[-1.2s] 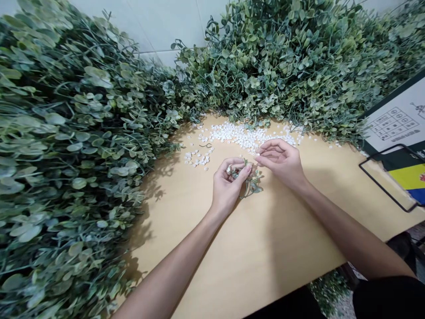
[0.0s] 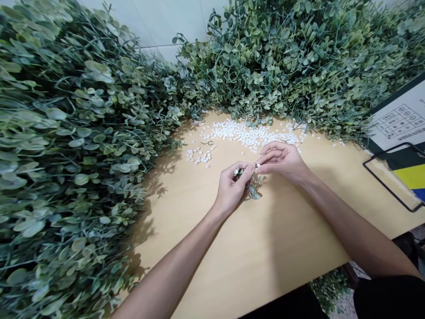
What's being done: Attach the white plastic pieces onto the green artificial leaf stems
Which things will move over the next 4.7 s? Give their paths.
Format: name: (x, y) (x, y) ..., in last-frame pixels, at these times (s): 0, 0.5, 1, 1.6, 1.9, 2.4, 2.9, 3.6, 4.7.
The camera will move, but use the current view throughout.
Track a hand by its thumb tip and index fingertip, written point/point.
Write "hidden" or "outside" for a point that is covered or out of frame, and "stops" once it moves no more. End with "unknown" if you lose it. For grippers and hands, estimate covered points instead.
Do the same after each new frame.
green artificial leaf sprig: (250, 182) (250, 183) (245, 173) (246, 172) (244, 170) (246, 174) (243, 170) (235, 170) (236, 170)
small white plastic piece: hidden hidden hidden hidden hidden hidden (268, 143) (264, 149) (258, 158)
left hand: (254, 166)/(253, 175) (259, 168)/(256, 176) (239, 157)/(237, 162) (261, 170)/(250, 162) (245, 160)/(247, 165) (254, 166)/(238, 172) (259, 168)/(251, 164) (258, 167)/(239, 172) (255, 162)/(255, 172)
right hand: (261, 175)/(262, 156) (260, 179)/(261, 163) (289, 127)/(294, 125) (276, 147)/(269, 140) (273, 148)/(264, 143) (272, 150)/(262, 145) (275, 145)/(266, 143) (265, 149)/(265, 143) (262, 157)/(262, 148)

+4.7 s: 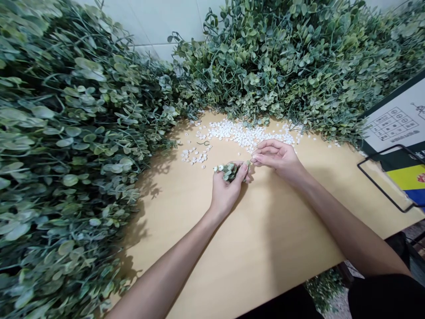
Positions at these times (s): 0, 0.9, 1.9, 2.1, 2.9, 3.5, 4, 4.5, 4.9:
green artificial leaf sprig: hidden hidden hidden hidden hidden hidden (236, 135) (239, 154) (226, 148)
left hand: (250, 163)/(250, 173) (249, 164)/(249, 172) (244, 161)/(246, 166) (244, 162)/(235, 154) (251, 164)/(242, 155) (244, 159)/(240, 156) (239, 158)/(229, 150) (237, 160)/(237, 156) (226, 156)/(220, 152)
right hand: (257, 159)/(258, 149) (254, 167)/(256, 154) (250, 165)/(255, 155) (257, 156)/(260, 150) (380, 202)/(364, 180) unknown

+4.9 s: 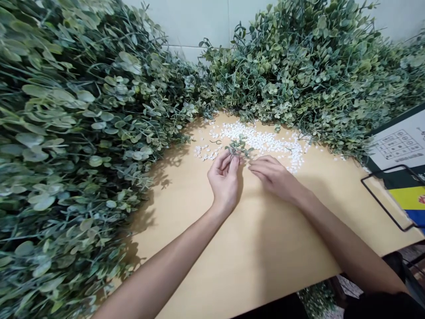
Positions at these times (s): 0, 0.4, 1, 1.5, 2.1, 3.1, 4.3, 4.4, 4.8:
green artificial leaf sprig: (240, 149) (246, 157) (257, 173) (259, 179) (259, 180) (259, 183) stops
small white plastic piece: hidden hidden (264, 157) (267, 160) (265, 162) (262, 164) stops
left hand: (240, 156)/(233, 152) (246, 162)/(239, 159) (257, 163)/(252, 165) (255, 162)/(256, 170) (259, 165)/(258, 172) (257, 165)/(257, 175) (260, 165)/(257, 178) stops
right hand: (257, 172)/(249, 172) (255, 174)/(246, 174) (267, 160)/(268, 154) (271, 159)/(270, 156) (267, 162)/(268, 158) (265, 164)/(265, 159) (264, 167)/(266, 162) stops

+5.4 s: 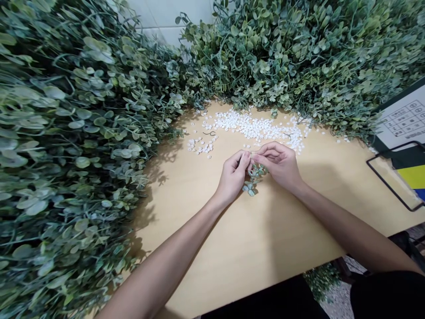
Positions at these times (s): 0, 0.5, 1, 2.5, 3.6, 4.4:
green artificial leaf sprig: (253, 175) (241, 161) (243, 164) (243, 166) stops
small white plastic piece: (251, 157) (229, 147) (235, 149) (242, 156) stops
left hand: (251, 152)/(250, 169) (245, 148)/(235, 158) (248, 164)/(238, 158) (255, 154)/(251, 150) (253, 153)/(249, 154) (254, 155)/(250, 155)
right hand: (252, 159)/(258, 155) (268, 142)/(267, 138) (264, 156)/(248, 145) (265, 147)/(267, 140) (259, 157)/(263, 148) (258, 157)/(263, 150)

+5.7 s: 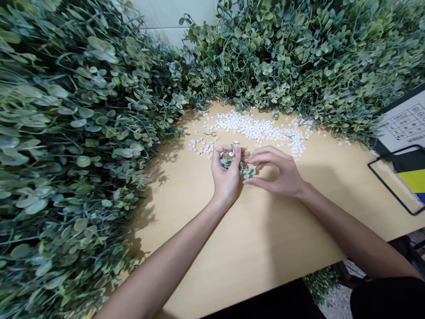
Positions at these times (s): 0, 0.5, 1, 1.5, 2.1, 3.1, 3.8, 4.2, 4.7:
green artificial leaf sprig: (238, 164) (242, 159) (244, 158) (244, 158) (245, 159) (244, 162) (243, 161) (241, 161) (239, 160)
left hand: (242, 148)/(233, 151) (259, 160)/(244, 141) (258, 157)/(242, 144) (266, 168)/(245, 146) (263, 162)/(247, 147) (264, 164)/(247, 149) (258, 158)/(255, 154) (256, 156)/(253, 157) (254, 155)/(249, 154)
right hand: (249, 185)/(248, 165) (259, 161)/(263, 146) (264, 155)/(268, 144) (303, 119)/(304, 122) (278, 144)/(273, 134) (276, 145)/(269, 141) (267, 152)/(268, 140) (264, 154)/(264, 145) (264, 157)/(266, 148)

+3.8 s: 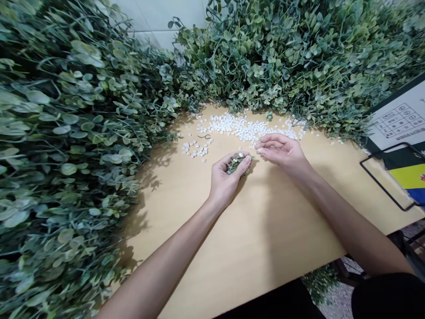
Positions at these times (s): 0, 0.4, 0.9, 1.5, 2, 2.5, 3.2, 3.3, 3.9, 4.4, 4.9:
green artificial leaf sprig: (236, 164) (235, 164) (233, 163) (232, 163) (235, 165) (235, 167) (238, 169) (238, 169) (263, 172) hidden hidden
small white plastic piece: (258, 150) (253, 153) (254, 157) (253, 158) (252, 157) (251, 158) (251, 163) (252, 163) hidden hidden hidden
left hand: (251, 160)/(249, 156) (249, 158)/(247, 159) (247, 157)/(243, 156) (247, 156)/(243, 156) (250, 159)/(249, 159) (251, 159)/(249, 165) (253, 163)/(250, 169) (252, 160)/(250, 162) (229, 146)/(249, 151) (236, 150)/(252, 152) (240, 151)/(253, 154)
right hand: (260, 154)/(261, 142) (257, 156)/(257, 147) (257, 159)/(260, 150) (256, 160)/(259, 152) (255, 159)/(260, 153) (254, 162)/(259, 155) (255, 168)/(263, 162) (255, 166)/(262, 159) (277, 158)/(282, 141) (343, 209)/(334, 176) (223, 68)/(215, 57)

